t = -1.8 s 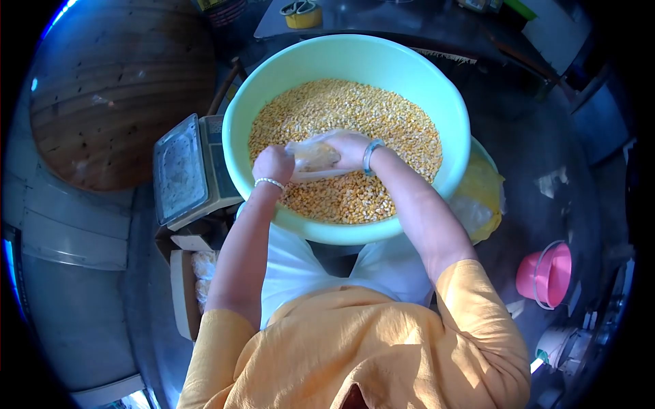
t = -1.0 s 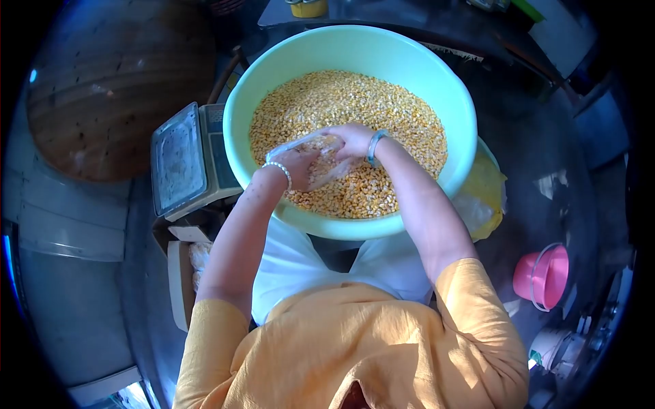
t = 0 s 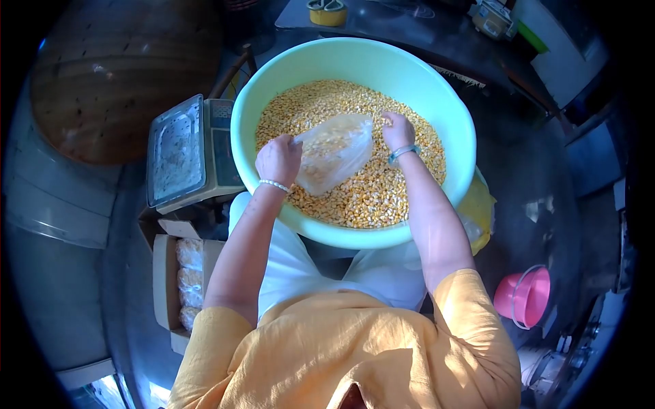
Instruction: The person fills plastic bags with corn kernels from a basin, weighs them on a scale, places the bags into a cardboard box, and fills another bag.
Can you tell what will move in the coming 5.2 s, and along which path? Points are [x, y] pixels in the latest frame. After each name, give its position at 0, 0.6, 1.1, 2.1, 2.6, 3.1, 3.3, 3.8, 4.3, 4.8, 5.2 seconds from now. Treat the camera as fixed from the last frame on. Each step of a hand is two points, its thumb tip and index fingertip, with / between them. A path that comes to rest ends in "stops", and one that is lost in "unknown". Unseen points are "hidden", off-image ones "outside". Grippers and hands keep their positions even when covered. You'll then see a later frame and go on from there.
left hand: [301, 145]/[291, 147] [297, 145]/[290, 150] [308, 153]/[299, 154] [306, 154]/[298, 155] [303, 150]/[296, 152] [306, 148]/[297, 155] [307, 149]/[297, 156] [307, 160]/[294, 156] [301, 164]/[295, 159] [294, 165]/[289, 157] [296, 169]/[292, 161]
right hand: [384, 124]/[383, 116] [352, 145]/[360, 147] [374, 118]/[374, 127] [321, 141]/[324, 148] [324, 165]/[318, 167] [378, 137]/[380, 131] [363, 143]/[367, 142] [367, 143]/[372, 148] [373, 105]/[373, 114] [301, 147]/[311, 152] [337, 148]/[332, 148]

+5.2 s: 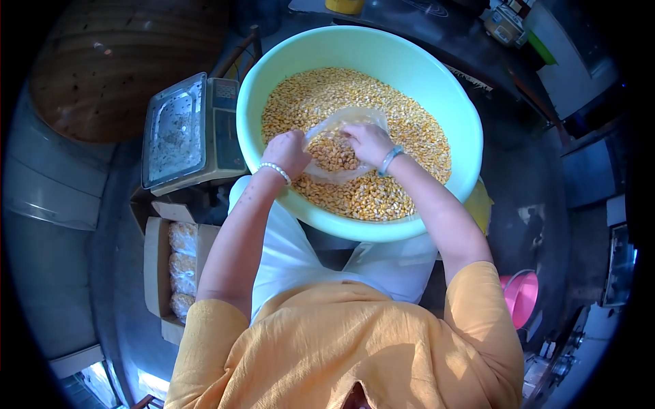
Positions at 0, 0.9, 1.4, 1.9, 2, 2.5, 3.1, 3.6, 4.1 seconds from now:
left hand: [305, 155]/[301, 147] [323, 136]/[311, 119] [326, 140]/[314, 135] [319, 140]/[310, 141] [319, 140]/[309, 141] [317, 136]/[310, 137] [318, 137]/[312, 142] [317, 135]/[311, 141] [326, 144]/[315, 138]
right hand: [349, 137]/[342, 137] [400, 129]/[404, 121] [377, 147]/[383, 145] [378, 143]/[383, 145] [381, 140]/[385, 142] [350, 123]/[349, 129] [356, 132]/[354, 133] [363, 131]/[348, 126] [391, 133]/[394, 125]

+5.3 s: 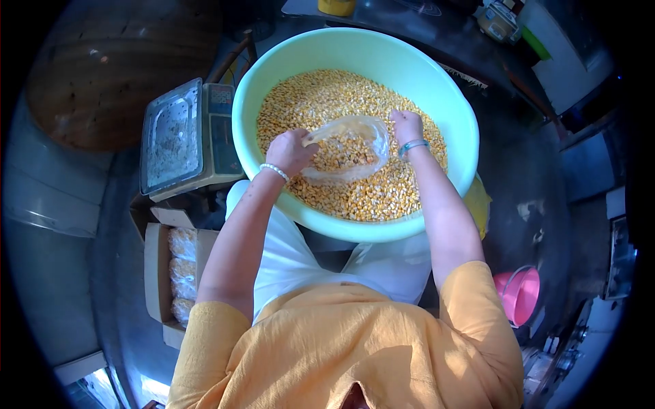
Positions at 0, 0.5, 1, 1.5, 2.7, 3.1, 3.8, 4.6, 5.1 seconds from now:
clear plastic bag: [345, 149] [337, 152] [336, 152] [331, 156] [339, 154] stops
left hand: [316, 146]/[308, 140] [315, 144]/[307, 141] [309, 151]/[307, 142] [306, 147]/[304, 140] [300, 155]/[289, 155] [295, 147]/[288, 152] [288, 147]/[286, 147] [301, 156]/[289, 152] [300, 154]/[289, 153]
right hand: [389, 114]/[388, 122] [337, 131]/[346, 137] [333, 141]/[332, 142] [341, 132]/[337, 129] [372, 142]/[377, 143] [371, 107]/[370, 117] [304, 145]/[300, 147] [370, 122]/[364, 121] [372, 149]/[372, 146]

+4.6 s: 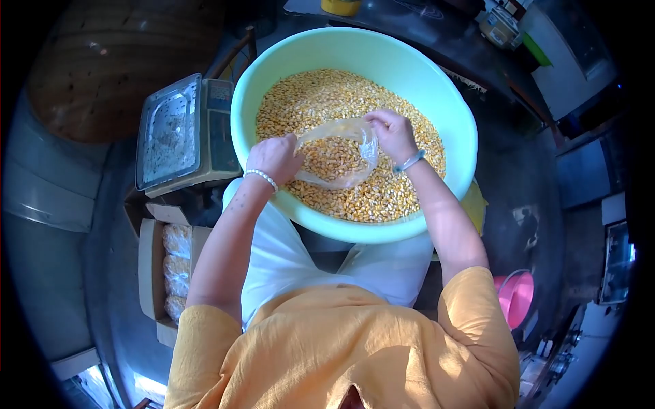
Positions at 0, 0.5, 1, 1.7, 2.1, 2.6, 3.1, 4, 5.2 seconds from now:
right hand: [371, 123]/[365, 122] [371, 150]/[371, 147] [371, 155]/[373, 154] [384, 119]/[384, 129] [322, 139]/[323, 148] [349, 136]/[349, 139] [344, 183]/[344, 183] [369, 151]/[373, 152] [346, 132]/[349, 142]

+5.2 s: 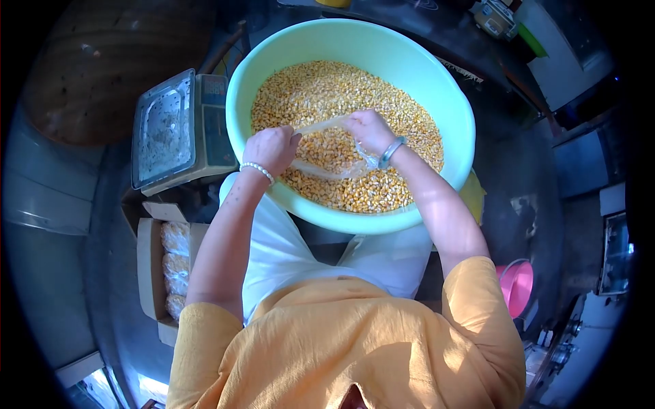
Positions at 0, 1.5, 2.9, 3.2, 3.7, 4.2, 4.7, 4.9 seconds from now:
right hand: [343, 123]/[346, 132] [343, 159]/[336, 159] [380, 125]/[384, 132] [360, 104]/[365, 117] [305, 128]/[304, 128] [333, 114]/[320, 111] [388, 127]/[391, 120] [375, 138]/[380, 134]

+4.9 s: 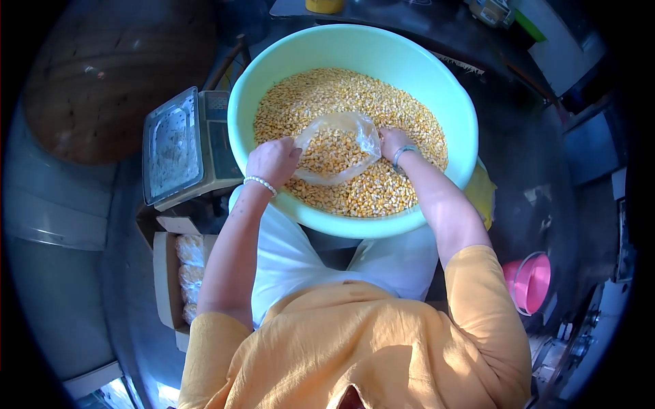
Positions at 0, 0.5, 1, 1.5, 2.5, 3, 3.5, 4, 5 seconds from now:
right hand: [378, 141]/[383, 137] [377, 143]/[382, 146] [379, 124]/[386, 129] [315, 135]/[325, 138] [354, 127]/[345, 120] [365, 118]/[360, 116] [375, 141]/[378, 136] [372, 143]/[378, 147] [301, 142]/[310, 142]

